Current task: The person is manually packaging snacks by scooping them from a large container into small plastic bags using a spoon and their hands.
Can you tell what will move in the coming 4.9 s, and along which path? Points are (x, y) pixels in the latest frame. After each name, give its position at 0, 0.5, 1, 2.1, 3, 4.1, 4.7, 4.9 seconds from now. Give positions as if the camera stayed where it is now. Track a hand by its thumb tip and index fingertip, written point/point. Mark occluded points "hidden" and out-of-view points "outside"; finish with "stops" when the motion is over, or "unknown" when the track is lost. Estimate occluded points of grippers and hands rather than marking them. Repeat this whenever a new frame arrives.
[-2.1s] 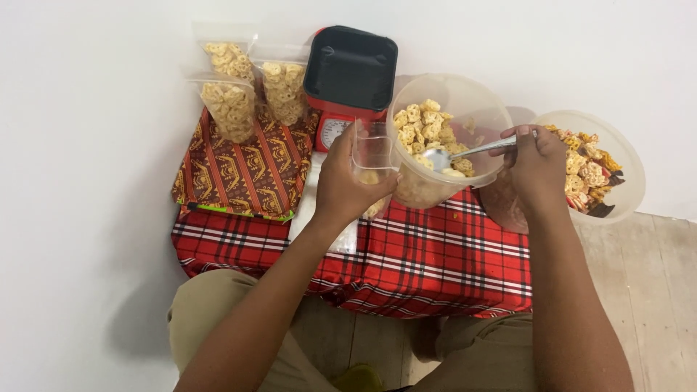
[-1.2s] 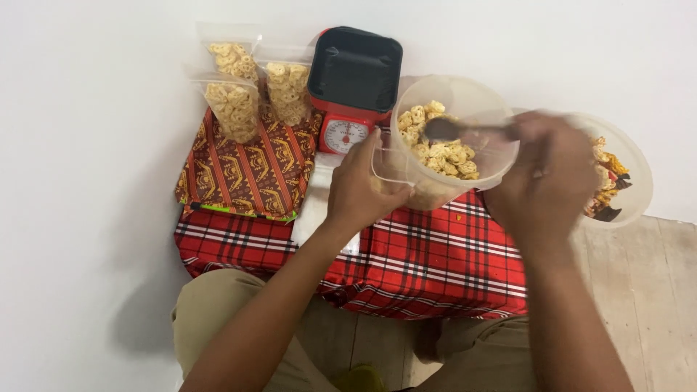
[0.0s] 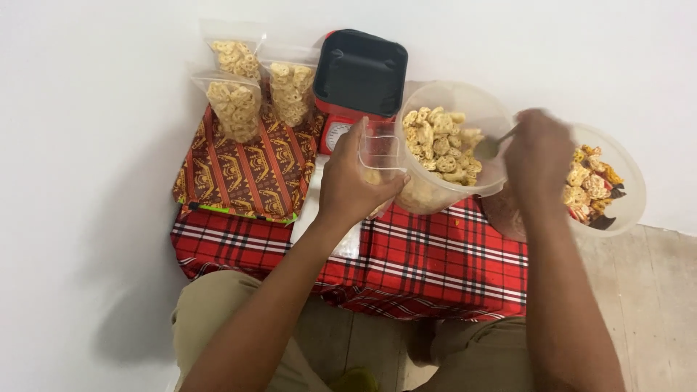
metal spoon: (502, 139) (493, 136) (497, 123) (449, 150) (505, 123) (444, 168) (461, 176) hidden
clear zip bag partly filled with snacks: (379, 166) (379, 167) (378, 167) (374, 165) (395, 176) (384, 164) (393, 171) (423, 171)
left hand: (402, 182)/(362, 120) (402, 182)/(365, 120) (401, 182)/(364, 121) (399, 179)/(361, 119) (409, 192)/(379, 134) (404, 179)/(372, 127) (419, 181)/(379, 128) (449, 179)/(400, 126)
right hand: (525, 130)/(518, 120) (527, 115)/(520, 120) (530, 109)/(521, 112) (480, 125)/(465, 135) (568, 110)/(548, 107) (452, 158)/(444, 158) (476, 162)/(485, 129) (415, 204)/(414, 197)

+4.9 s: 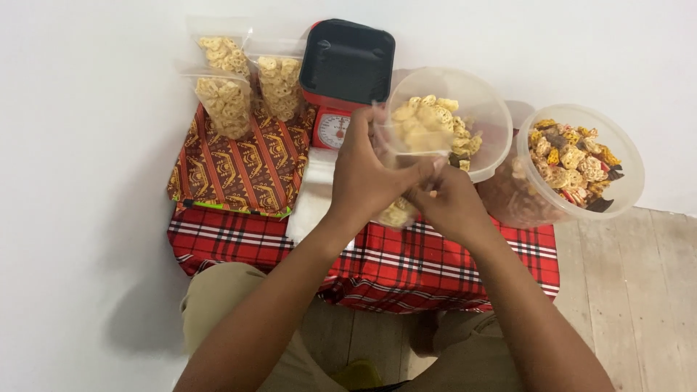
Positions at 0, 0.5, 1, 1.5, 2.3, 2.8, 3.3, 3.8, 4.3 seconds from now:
clear zip bag partly filled with snacks: (411, 158) (435, 146) (440, 139) (465, 132) (448, 121) (445, 139) (399, 120) (409, 135) (392, 145)
left hand: (436, 165)/(384, 113) (409, 153)/(411, 149) (409, 147)/(408, 146) (426, 188)/(419, 152) (412, 153)/(405, 139) (421, 173)/(414, 154) (409, 155)/(390, 143) (407, 160)/(401, 140) (398, 160)/(393, 136)
right hand: (404, 192)/(403, 186) (424, 173)/(421, 158) (434, 180)/(434, 183) (437, 166)/(452, 143) (432, 193)/(430, 173) (415, 211)/(423, 187) (396, 189)/(411, 171) (408, 169)/(409, 163) (404, 187)/(419, 168)

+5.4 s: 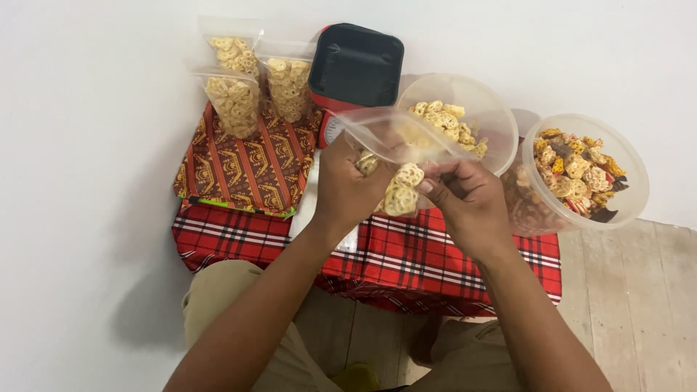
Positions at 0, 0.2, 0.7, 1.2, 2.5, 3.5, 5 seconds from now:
clear zip bag partly filled with snacks: (399, 152) (406, 141) (427, 138) (433, 133) (443, 146) (450, 134) (443, 149)
left hand: (407, 155)/(394, 134) (410, 151)/(399, 144) (405, 153)/(399, 142) (417, 157)/(410, 159) (427, 174)/(421, 162) (447, 200)/(393, 112) (431, 200)/(404, 127)
right hand: (420, 185)/(426, 176) (423, 179)/(428, 174) (419, 178)/(421, 177) (432, 181)/(437, 162) (443, 171)/(447, 165) (423, 180)/(435, 159) (496, 167)/(479, 128)

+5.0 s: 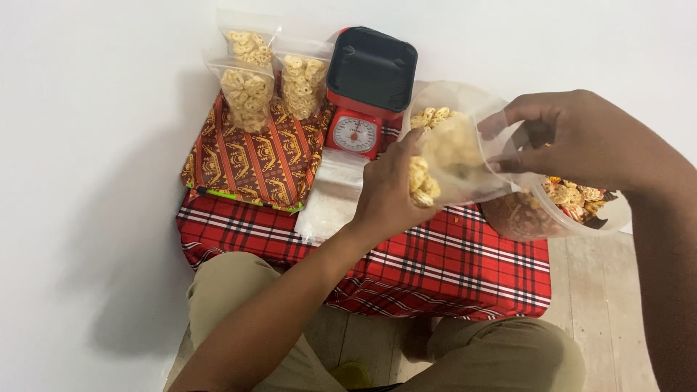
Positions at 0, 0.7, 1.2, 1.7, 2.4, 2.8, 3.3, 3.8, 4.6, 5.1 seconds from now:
metal spoon: hidden (477, 170) (483, 142) (470, 131) (460, 138) (500, 129) (487, 144) (490, 154) (524, 118) (541, 101)
clear zip bag partly filled with snacks: (455, 152) (436, 138) (384, 111) (385, 113) (390, 114) (391, 114) (397, 122) (402, 136) (402, 161) (395, 153)
left hand: (438, 201)/(420, 130) (428, 179)/(398, 123) (404, 160)/(357, 108) (401, 159)/(356, 110) (406, 158)/(363, 113) (405, 161)/(362, 112) (411, 167)/(368, 115) (411, 176)/(371, 124) (398, 188)/(375, 143) (398, 182)/(368, 139)
right hand: (506, 170)/(491, 134) (555, 76)/(565, 62) (500, 134)/(494, 138) (479, 114)/(484, 130) (484, 125)/(477, 135) (515, 117)/(518, 123) (501, 128)/(494, 147) (523, 144)/(502, 151) (564, 108)/(544, 113) (591, 86)/(563, 101)

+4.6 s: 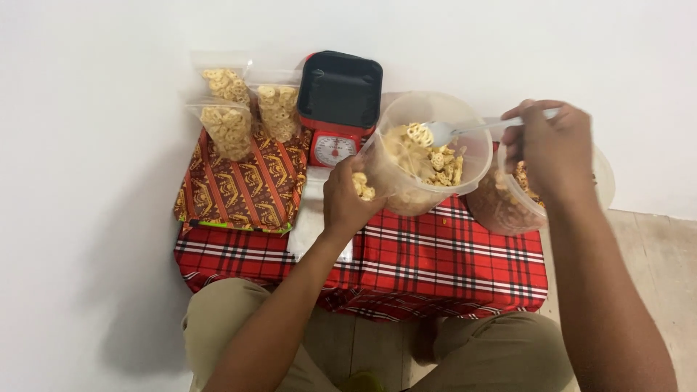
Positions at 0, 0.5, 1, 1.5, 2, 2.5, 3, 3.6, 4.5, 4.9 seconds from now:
metal spoon: (486, 125) (498, 108) (458, 166) (474, 153) (447, 155) (446, 160) (431, 154) (460, 158) (444, 137) (410, 159)
clear zip bag partly filled with snacks: (387, 172) (379, 166) (374, 158) (377, 160) (374, 160) (374, 158) (354, 144) (362, 149) (381, 172) (392, 177)
left hand: (386, 199)/(359, 159) (386, 192)/(352, 155) (386, 188)/(348, 152) (387, 192)/(348, 154) (385, 190)/(348, 154) (386, 191)/(346, 153) (372, 172)/(329, 140) (378, 182)/(338, 146) (387, 197)/(357, 159) (400, 204)/(365, 161)
right hand: (527, 109)/(510, 116) (548, 87)/(526, 103) (481, 144)/(475, 160) (505, 141)/(491, 153) (470, 139)/(456, 150) (467, 141)/(456, 150) (449, 139)/(438, 151) (491, 146)/(480, 151) (487, 127)/(465, 137) (431, 150)/(426, 158)

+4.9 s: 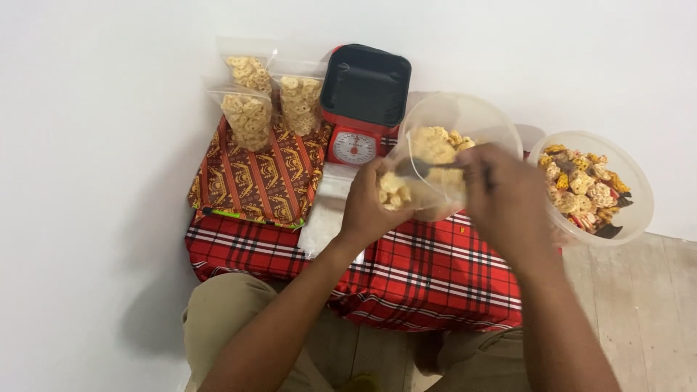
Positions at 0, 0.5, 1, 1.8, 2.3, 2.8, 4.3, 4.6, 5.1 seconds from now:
metal spoon: (441, 166) (476, 147) (476, 179) (516, 164) (484, 166) (451, 187) (487, 161) (476, 160) (485, 160)
clear zip bag partly filled with snacks: (414, 181) (407, 171) (393, 162) (407, 178) (414, 184) (417, 193) (386, 172) stops
left hand: (420, 209)/(387, 162) (425, 203)/(384, 156) (415, 199)/(363, 148) (407, 202)/(386, 161) (421, 211)/(393, 160) (424, 217)/(395, 161) (404, 194)/(372, 148) (402, 193)/(367, 146) (405, 186)/(369, 144)
right hand: (462, 157)/(456, 165) (531, 140)/(513, 152) (497, 165)/(500, 171) (561, 149)/(541, 155) (526, 164)/(505, 163) (461, 176)/(462, 190) (511, 141)/(518, 156) (491, 138)/(499, 154) (506, 143)/(508, 156)

